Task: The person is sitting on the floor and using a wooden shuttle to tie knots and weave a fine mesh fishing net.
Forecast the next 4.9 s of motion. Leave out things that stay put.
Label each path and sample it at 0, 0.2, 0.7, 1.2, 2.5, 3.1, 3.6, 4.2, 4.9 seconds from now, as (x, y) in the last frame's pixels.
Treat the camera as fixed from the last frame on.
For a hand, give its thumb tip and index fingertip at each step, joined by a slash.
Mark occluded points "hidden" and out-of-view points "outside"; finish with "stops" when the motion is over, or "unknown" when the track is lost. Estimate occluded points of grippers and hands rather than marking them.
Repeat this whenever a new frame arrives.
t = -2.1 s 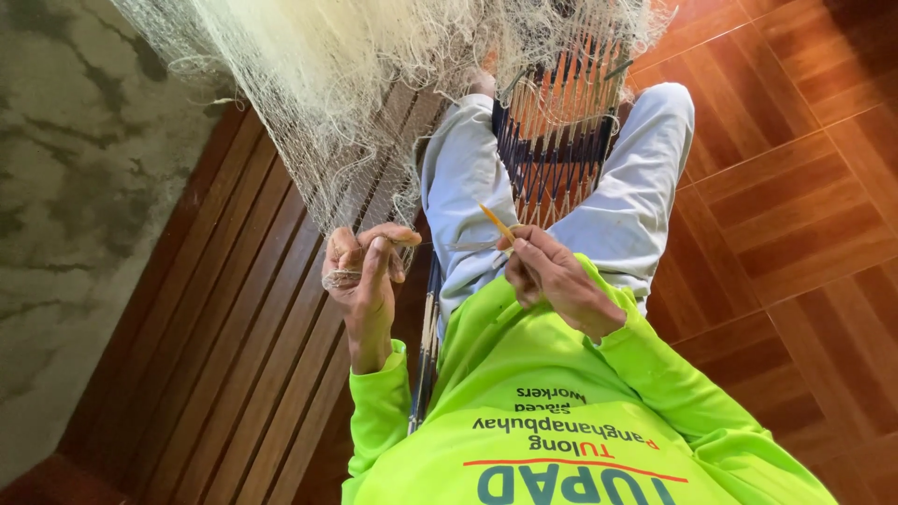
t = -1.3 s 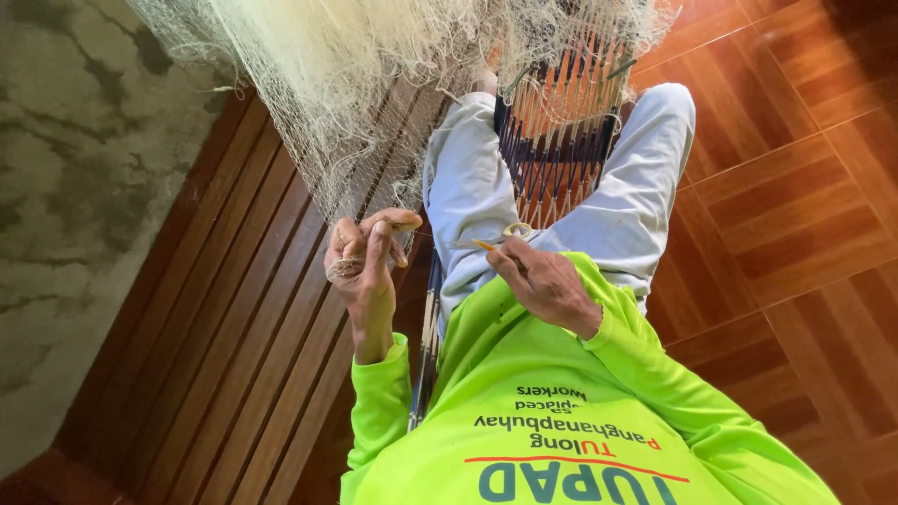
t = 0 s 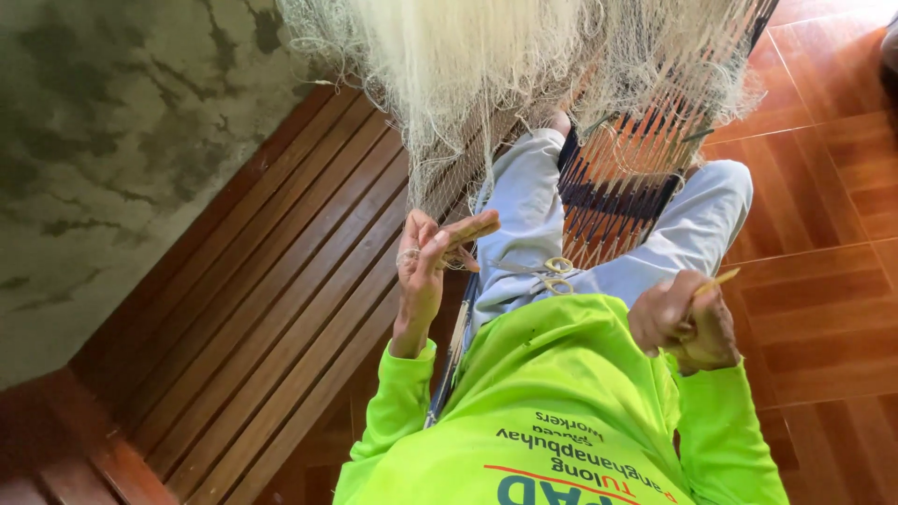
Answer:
yellow netting shuttle: (706, 288) (675, 297) (596, 323) (627, 308) (530, 305) (512, 220) (472, 203) (475, 229) (458, 271)
white fine mesh fishing net: (456, 70) (453, 73) (449, 63) (447, 61) (451, 67) (448, 59) (443, 57) (450, 58) (453, 56)
left hand: (434, 226)/(433, 234) (438, 224)/(424, 235) (453, 237)/(418, 236) (452, 223)/(421, 229) (442, 226)/(423, 230) (456, 221)/(433, 237) (455, 223)/(438, 244) (471, 241)/(446, 247) (474, 246)/(453, 254)
right hand: (720, 290)/(675, 320) (645, 337)/(623, 343) (593, 327)/(572, 327) (630, 329)/(614, 374) (530, 312)/(498, 313) (558, 224)/(525, 208) (507, 183)/(474, 187) (497, 197)/(490, 202) (461, 249)/(451, 244)

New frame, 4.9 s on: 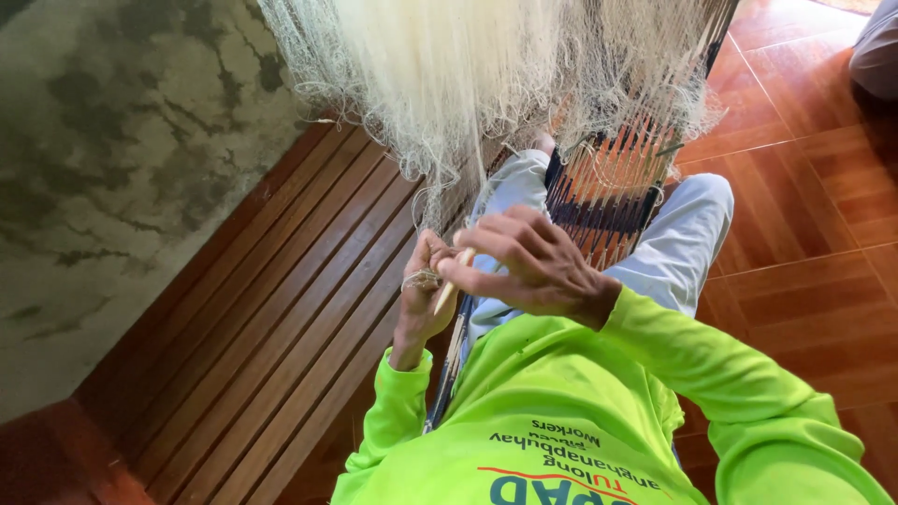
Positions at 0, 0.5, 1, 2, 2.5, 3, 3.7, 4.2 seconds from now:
yellow netting shuttle: (452, 283) (522, 377) (512, 310) (522, 342) (538, 311) (561, 268) (491, 241) (471, 253)
left hand: (468, 260)/(448, 268) (447, 255)/(445, 263) (447, 248)/(445, 256) (431, 230)/(458, 249) (424, 234)/(448, 253) (421, 237)/(443, 255) (422, 245)/(452, 260) (425, 246)/(447, 264)
right hand: (454, 263)/(444, 258) (501, 377)/(480, 360) (496, 317)/(473, 290) (520, 340)/(500, 329) (533, 329)/(517, 318) (577, 272)/(557, 268) (513, 242)/(505, 239) (497, 239)/(487, 241)

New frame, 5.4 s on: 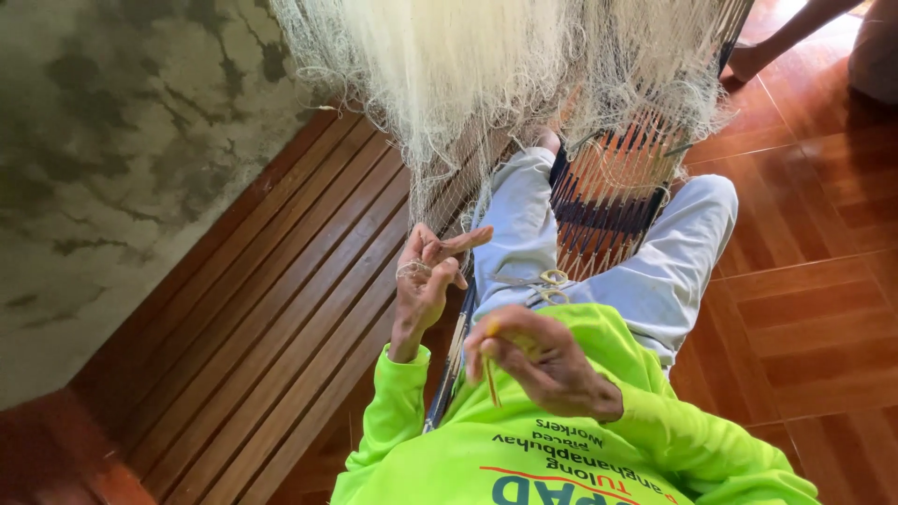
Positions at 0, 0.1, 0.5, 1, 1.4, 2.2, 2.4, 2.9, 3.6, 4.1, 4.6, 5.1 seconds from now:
yellow netting shuttle: (490, 368) (482, 382) (450, 414) (663, 263) (659, 334) (484, 229) (478, 226) (534, 260) (486, 232) (472, 259) (558, 274) (563, 228)
left hand: (453, 262)/(431, 255) (463, 260)/(436, 253) (468, 250)/(436, 252) (436, 239)/(440, 251) (434, 237)/(439, 251) (435, 236)/(450, 255) (440, 236)/(454, 256) (434, 233)/(451, 251) (446, 236)/(461, 256) (451, 241)/(463, 261) (475, 247)/(461, 256) (478, 245)/(449, 258)
right hand: (488, 353)/(471, 347) (468, 371)/(451, 370) (465, 421)/(448, 436) (656, 239)/(643, 229) (666, 335)/(639, 347) (511, 224)/(500, 224) (503, 220)/(493, 222) (541, 258)/(533, 265) (509, 226)/(501, 224) (488, 261)/(478, 242) (561, 284)/(518, 262) (558, 246)/(536, 242)

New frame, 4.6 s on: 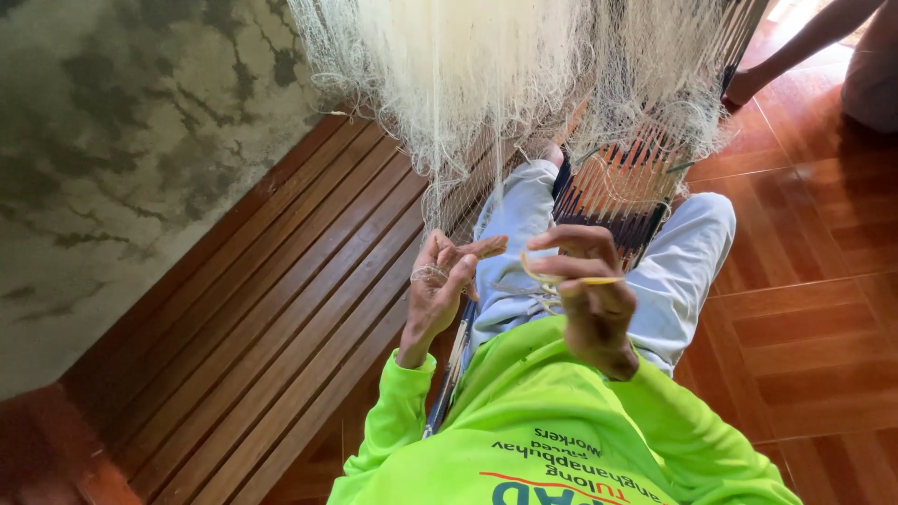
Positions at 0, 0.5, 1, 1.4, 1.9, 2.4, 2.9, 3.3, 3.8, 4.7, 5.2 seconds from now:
yellow netting shuttle: (568, 279) (571, 235) (556, 303) (540, 332) (557, 337) (570, 311) (513, 347) (526, 326) (501, 246) (483, 259) (488, 269)
left hand: (484, 251)/(468, 260) (486, 250)/(456, 261) (489, 247)/(460, 259) (489, 243)/(462, 256) (487, 243)/(466, 257) (483, 241)/(470, 255) (471, 243)/(455, 255) (438, 233)/(460, 252) (445, 238)/(454, 260) (452, 244)/(460, 263) (467, 250)/(474, 270)
right hand: (571, 289)/(528, 266) (566, 253)/(544, 248) (533, 319)/(524, 315) (524, 350)/(512, 350) (528, 348)/(513, 343) (540, 325)/(527, 326) (504, 351)/(483, 341) (542, 328)/(499, 318) (538, 254)/(520, 244) (502, 254)/(493, 243) (480, 276)/(469, 270)

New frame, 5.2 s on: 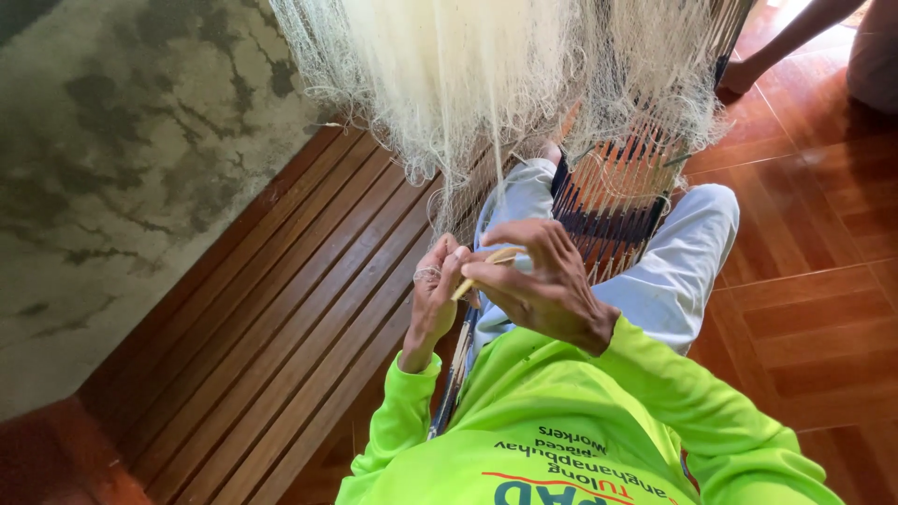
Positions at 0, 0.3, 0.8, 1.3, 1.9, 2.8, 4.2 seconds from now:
yellow netting shuttle: (481, 268) (522, 282) (634, 264) (584, 316) (595, 364) (536, 308) (503, 368)
left hand: (462, 250)/(470, 268) (463, 253)/(462, 267) (465, 258)/(442, 263) (462, 244)/(457, 257) (472, 233)/(456, 262) (423, 236)/(431, 238) (441, 244)/(437, 243)
right hand: (474, 275)/(462, 269) (519, 286)/(510, 285) (645, 238)/(622, 230) (565, 324)/(538, 318) (561, 357)/(535, 360) (533, 314)/(519, 291) (519, 368)/(501, 365)

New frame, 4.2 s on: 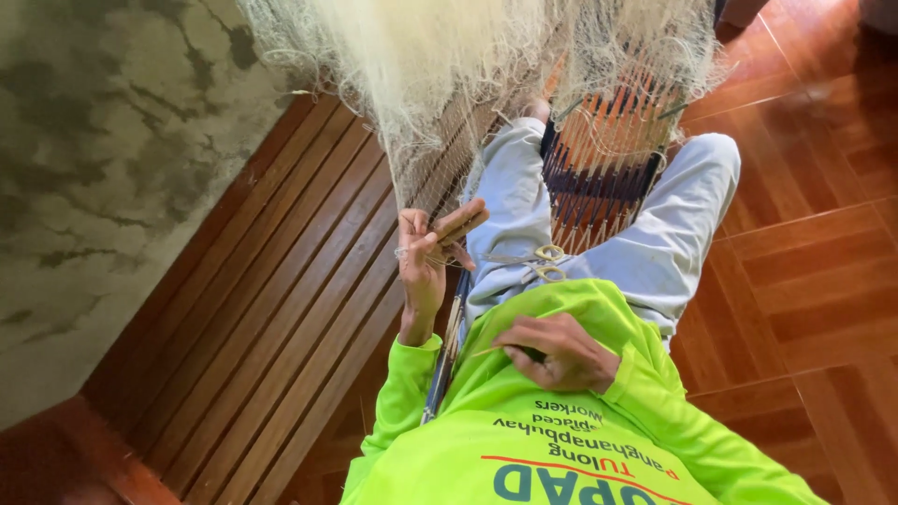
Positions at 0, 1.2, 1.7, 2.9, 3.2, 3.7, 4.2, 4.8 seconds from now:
yellow netting shuttle: (498, 349) (502, 300) (512, 312) stops
scissors with pale yellow handles: (539, 262) (539, 262) (539, 262) (564, 247) (526, 249) (522, 242) (518, 239) (524, 294)
white fine mesh fishing net: (424, 70) (417, 91) (434, 102) (419, 114) (417, 106) (425, 98) (427, 96) (419, 99)
left hand: (425, 228)/(421, 226) (436, 239)/(427, 238) (436, 231)/(427, 238) (457, 237)/(434, 244) (464, 241)/(438, 245) (471, 245)/(442, 250) (474, 247)/(446, 249) (468, 241)/(443, 248)
right hand: (513, 349)/(495, 347) (520, 312)/(505, 288) (571, 278)/(562, 272) (585, 271)/(586, 225) (548, 266)/(546, 234) (539, 256)/(537, 227) (539, 249)/(536, 225) (549, 321)/(520, 293)

